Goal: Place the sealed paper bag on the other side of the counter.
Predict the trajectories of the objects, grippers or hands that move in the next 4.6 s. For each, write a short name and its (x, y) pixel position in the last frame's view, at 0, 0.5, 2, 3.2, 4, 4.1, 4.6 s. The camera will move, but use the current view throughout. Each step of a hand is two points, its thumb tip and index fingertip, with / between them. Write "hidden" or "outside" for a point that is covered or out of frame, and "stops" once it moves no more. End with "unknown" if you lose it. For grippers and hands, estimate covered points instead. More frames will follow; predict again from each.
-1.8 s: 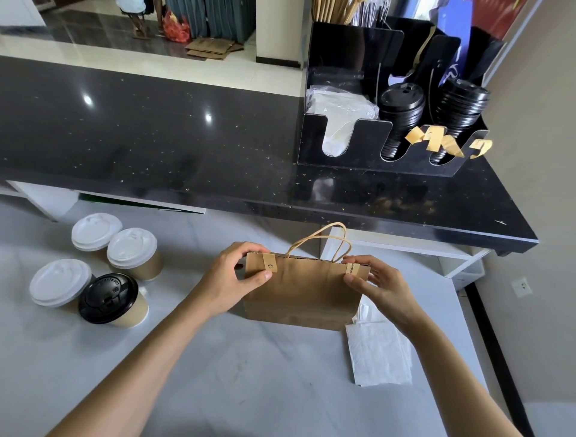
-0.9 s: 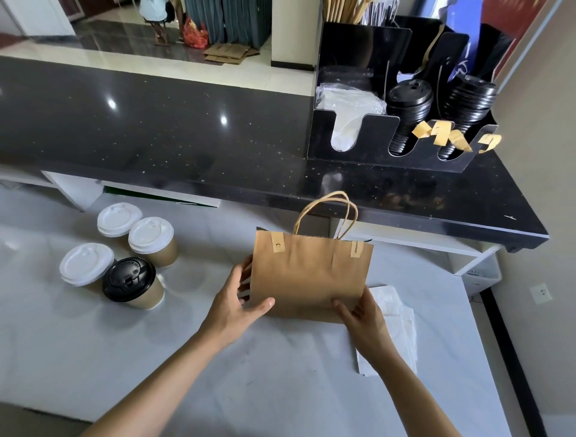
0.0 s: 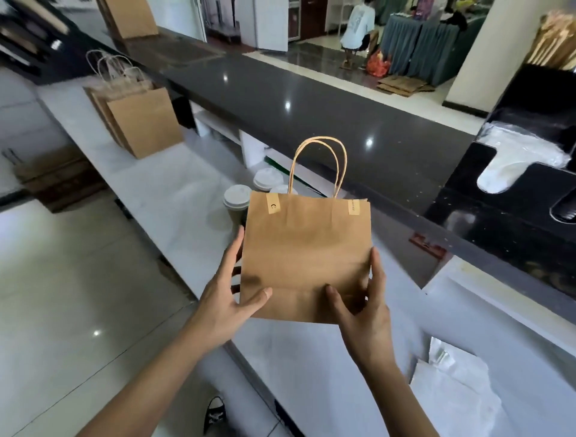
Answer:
sealed brown paper bag: (306, 258) (196, 228) outside outside outside outside (32, 56)
left hand: (267, 291)/(238, 231) (148, 261)/(102, 209) outside outside outside outside outside
right hand: (326, 290)/(369, 250) (206, 242)/(239, 196) outside/(10, 115) outside outside/(11, 50) (2, 63)/(15, 47) (29, 39)/(45, 30)

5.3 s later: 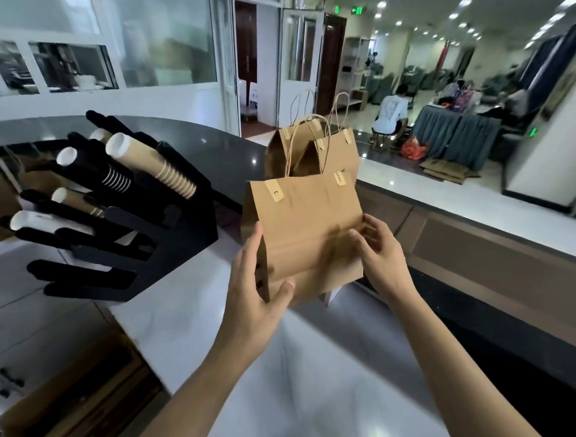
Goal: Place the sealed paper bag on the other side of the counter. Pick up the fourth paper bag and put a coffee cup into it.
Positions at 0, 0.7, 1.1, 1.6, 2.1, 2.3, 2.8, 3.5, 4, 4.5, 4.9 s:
sealed brown paper bag: (304, 237) (363, 205) (366, 195) (365, 185) (366, 191) (366, 191) (366, 191) (366, 191) hidden hidden hidden
left hand: (290, 281)/(261, 225) (371, 243)/(355, 195) (378, 232)/(364, 188) (378, 225)/(365, 185) (376, 225)/(364, 190) (379, 233)/(367, 199) (392, 260)/(397, 238) outside outside outside outside
right hand: (350, 232)/(361, 215) (406, 197)/(407, 186) (393, 192)/(404, 184) (385, 189)/(391, 183) (390, 192)/(399, 186) (399, 201)/(409, 194) (429, 241)/(446, 231) outside outside outside outside

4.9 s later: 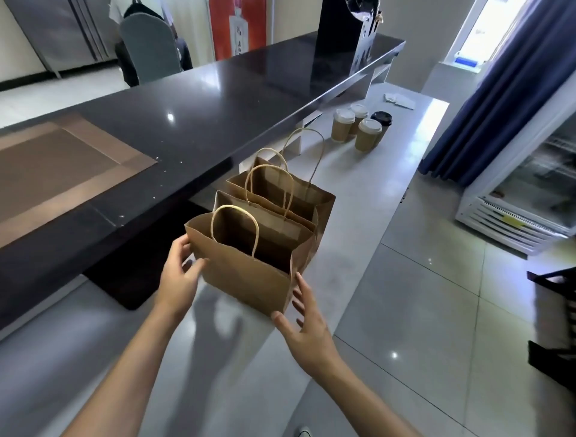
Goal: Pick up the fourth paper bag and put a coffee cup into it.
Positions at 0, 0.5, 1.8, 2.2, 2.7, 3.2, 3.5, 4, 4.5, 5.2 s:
open brown paper bag: (250, 257) (248, 269) (440, 280) (528, 282) (528, 226) (502, 173) (488, 154) (481, 131) (448, 122) (410, 130)
left hand: (206, 260)/(202, 240) (206, 288)/(201, 255) (407, 313)/(392, 262) (509, 309)/(488, 259) (500, 241)/(499, 205) (483, 181)/(477, 154) (475, 161)/(468, 138) (482, 137)/(472, 120) (445, 134)/(444, 119) (431, 123)/(414, 134)
right hand: (269, 314)/(296, 271) (271, 322)/(298, 281) (503, 311)/(516, 275) outside (575, 246)/outside (538, 181)/(545, 171) (517, 161)/(522, 151) (507, 132)/(507, 122) (478, 113)/(468, 109) (431, 109)/(419, 119)

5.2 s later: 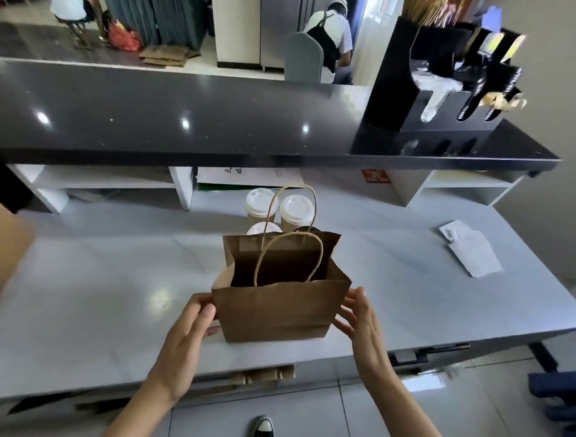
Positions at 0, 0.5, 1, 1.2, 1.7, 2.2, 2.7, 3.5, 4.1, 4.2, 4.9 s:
open brown paper bag: (279, 290) (274, 289) (274, 289) (276, 288) (261, 291) (260, 291) (261, 293) (267, 296) (265, 290) (265, 290) (268, 287)
paper coffee cup with black lid: (308, 231) (308, 231) (308, 231) (308, 231) (308, 231) (307, 243) (313, 241) (289, 221) (246, 291) (242, 294) (231, 313)
left hand: (213, 306)/(228, 300) (201, 288)/(210, 280) (232, 273)/(241, 254) (239, 291)/(246, 255) (242, 314)/(223, 257) (243, 316)/(224, 248) (243, 320)/(224, 250) (253, 316)/(223, 247) (252, 325)/(217, 252) (252, 325)/(218, 252) (256, 329)/(220, 255)
right hand: (360, 289)/(333, 289) (355, 264)/(337, 266) (340, 260)/(336, 238) (333, 263)/(330, 239) (318, 258)/(312, 237) (303, 259)/(315, 223) (308, 258)/(318, 227) (323, 238)/(310, 183) (257, 313)/(225, 262) (250, 317)/(220, 268) (244, 323)/(213, 292)

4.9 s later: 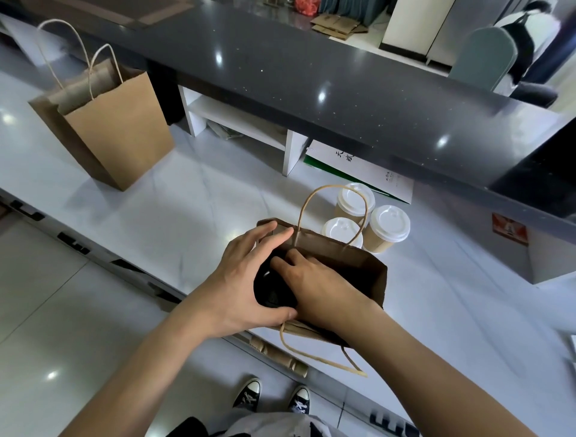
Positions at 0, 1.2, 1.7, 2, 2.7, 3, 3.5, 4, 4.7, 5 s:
paper coffee cup with white lid: (386, 228) (386, 228) (386, 228) (386, 228) (384, 227) (385, 229) (414, 213) (396, 244) (339, 282) (336, 290)
right hand: (284, 303)/(271, 259) (284, 302)/(276, 252) (369, 244)/(361, 240) (401, 225)/(399, 221) (368, 233)/(399, 209) (369, 234)/(401, 210) (402, 225)/(443, 191) (412, 279)/(432, 196) (331, 305)/(337, 250) (334, 305)/(331, 257)

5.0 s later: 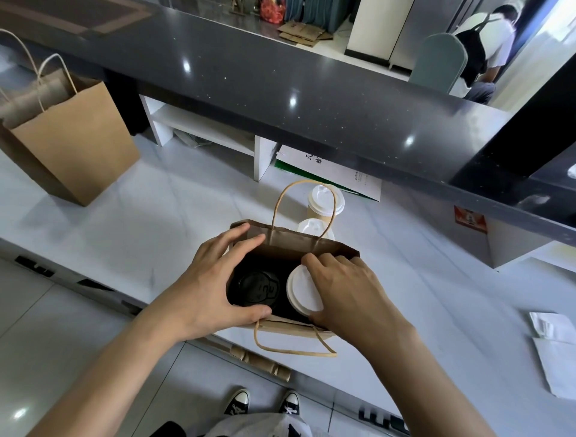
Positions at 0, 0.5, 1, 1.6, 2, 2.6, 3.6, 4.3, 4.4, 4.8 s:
open brown paper bag: (288, 281) (291, 279) (290, 280) (291, 280) (293, 284) (343, 318) outside outside outside outside
paper coffee cup with black lid: (258, 289) (258, 289) (258, 289) (258, 289) (259, 292) (307, 314) (554, 430) (570, 373) (563, 358) (553, 327)
paper coffee cup with white lid: (309, 289) (306, 294) (302, 295) (301, 293) (304, 300) (369, 348) outside outside outside outside
left hand: (269, 316)/(267, 234) (269, 317)/(266, 235) (267, 316)/(266, 236) (268, 315)/(267, 235) (267, 319)/(272, 237) (311, 347)/(332, 266) outside/(567, 361) outside outside (571, 342)/outside
right hand: (308, 305)/(302, 258) (316, 296)/(304, 260) (316, 291)/(302, 264) (304, 295)/(296, 260) (343, 295)/(343, 269) (403, 343)/(412, 303) outside outside outside outside

